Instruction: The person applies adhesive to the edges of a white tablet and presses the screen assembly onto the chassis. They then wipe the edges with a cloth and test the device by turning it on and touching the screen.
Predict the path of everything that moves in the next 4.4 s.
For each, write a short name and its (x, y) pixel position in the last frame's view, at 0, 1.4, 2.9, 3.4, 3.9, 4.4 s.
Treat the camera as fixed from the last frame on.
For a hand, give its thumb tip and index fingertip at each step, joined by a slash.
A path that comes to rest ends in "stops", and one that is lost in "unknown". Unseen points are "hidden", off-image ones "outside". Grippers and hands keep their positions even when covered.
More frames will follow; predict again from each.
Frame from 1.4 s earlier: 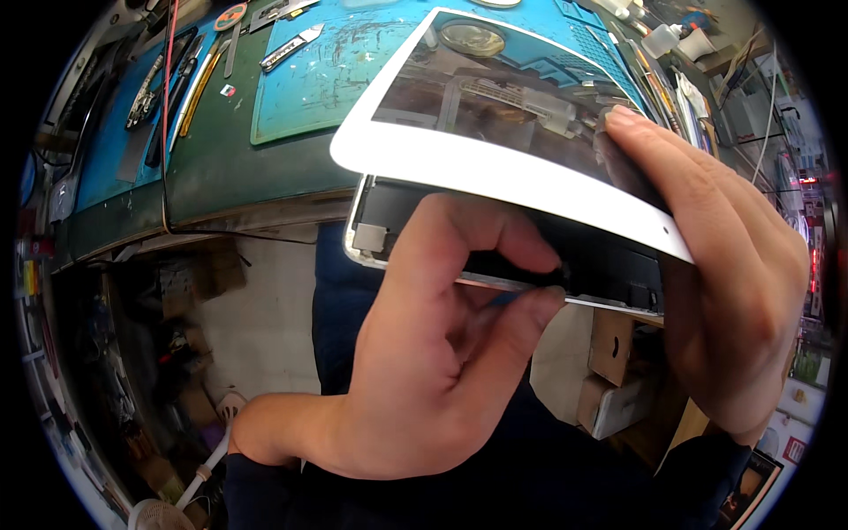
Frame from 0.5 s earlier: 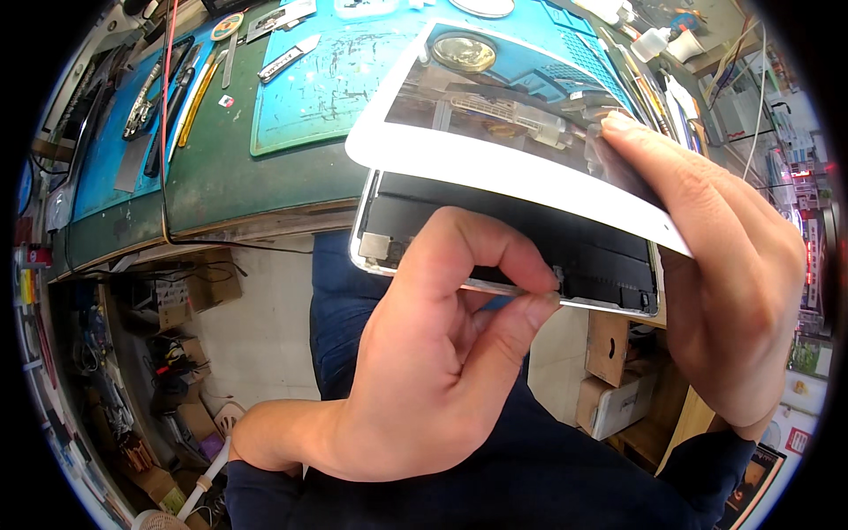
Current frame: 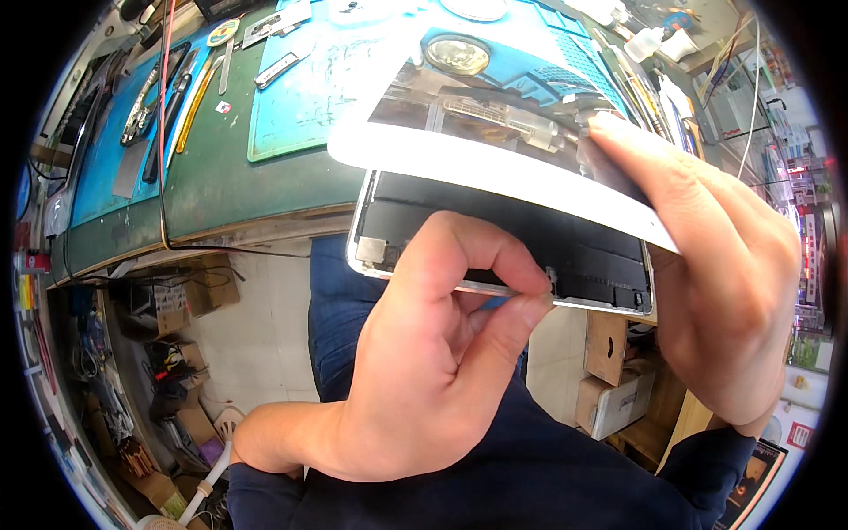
white tablet screen assembly: (497, 114) (514, 108) (538, 93) (546, 78) (536, 75) (508, 63)
tablet chassis with black battery: (504, 209) (509, 233) (412, 303) (427, 297) (458, 302) (503, 289)
left hand: (526, 306)/(510, 271) (516, 311)/(504, 280) (434, 319)/(417, 269) (439, 318)/(426, 294) (469, 315)/(462, 293) (483, 315)/(479, 296)
right hand: (678, 214)/(612, 125) (669, 207)/(627, 125) (563, 248)/(560, 185) (598, 235)/(593, 159) (611, 238)/(605, 152) (646, 158)/(632, 88)

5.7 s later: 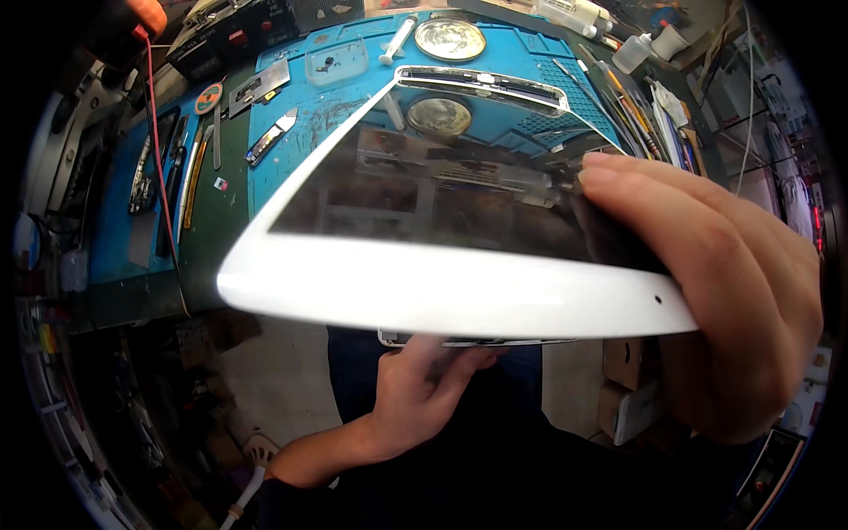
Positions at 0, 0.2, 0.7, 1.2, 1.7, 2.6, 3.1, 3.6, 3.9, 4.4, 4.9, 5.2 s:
white tablet screen assembly: (466, 166) (463, 159) (480, 169) (507, 189) (486, 201) (479, 202) stops
tablet chassis with black battery: (477, 339) (488, 319) (479, 343) hidden hidden hidden hidden hidden hidden hidden hidden hidden
left hand: (480, 354)/(478, 313) (479, 352)/(467, 302) (409, 349)/(387, 332) (379, 333)/(379, 323) (378, 330)/(382, 318) (382, 331)/(387, 321) (373, 327)/(381, 318) (370, 331)/(371, 325) (368, 330)/(373, 320) stops
right hand: (608, 279)/(621, 166) (612, 267)/(616, 162) (608, 275)/(592, 211) (572, 303)/(563, 271) (540, 321)/(528, 298) (511, 357)/(505, 240) (507, 374)/(526, 229) unknown

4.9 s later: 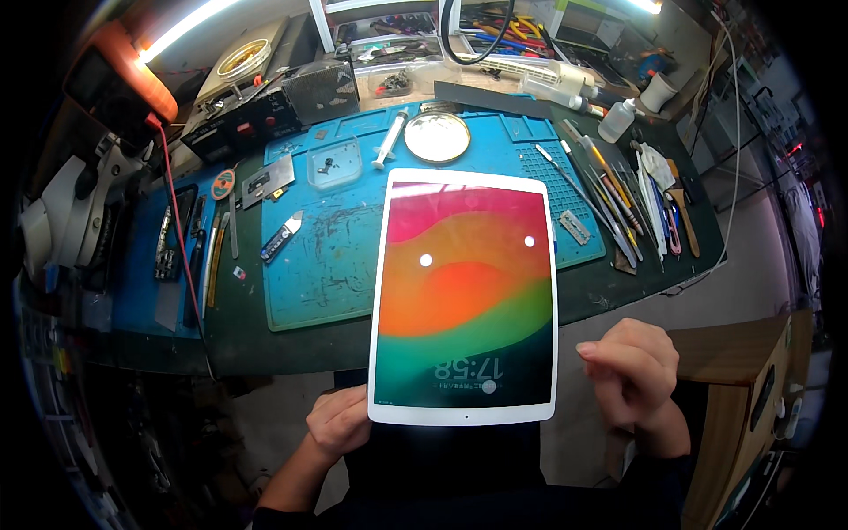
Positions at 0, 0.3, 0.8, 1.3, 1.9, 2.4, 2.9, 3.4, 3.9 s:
white tablet screen assembly: (465, 290) (464, 292) (465, 292) (469, 288) (476, 291) (466, 310) (466, 274) (495, 212) (564, 254)
tablet chassis with black battery: hidden hidden hidden hidden hidden (435, 436) (454, 343) (482, 323) (523, 350)
left hand: (375, 399)/(378, 394) (376, 400)/(378, 392) (393, 412)/(382, 394) (405, 416)/(388, 394) (405, 406)/(391, 392) (413, 411)/(402, 396) (421, 406)/(407, 381) (425, 406)/(414, 383) (418, 307)/(421, 285)
right hand: (592, 360)/(579, 345) (545, 394)/(543, 347) (500, 468)/(482, 388) (498, 446)/(488, 365) (503, 409)/(481, 379) (550, 370)/(538, 343) (595, 315)/(570, 280) (608, 255)/(598, 224) (593, 274)/(596, 244)

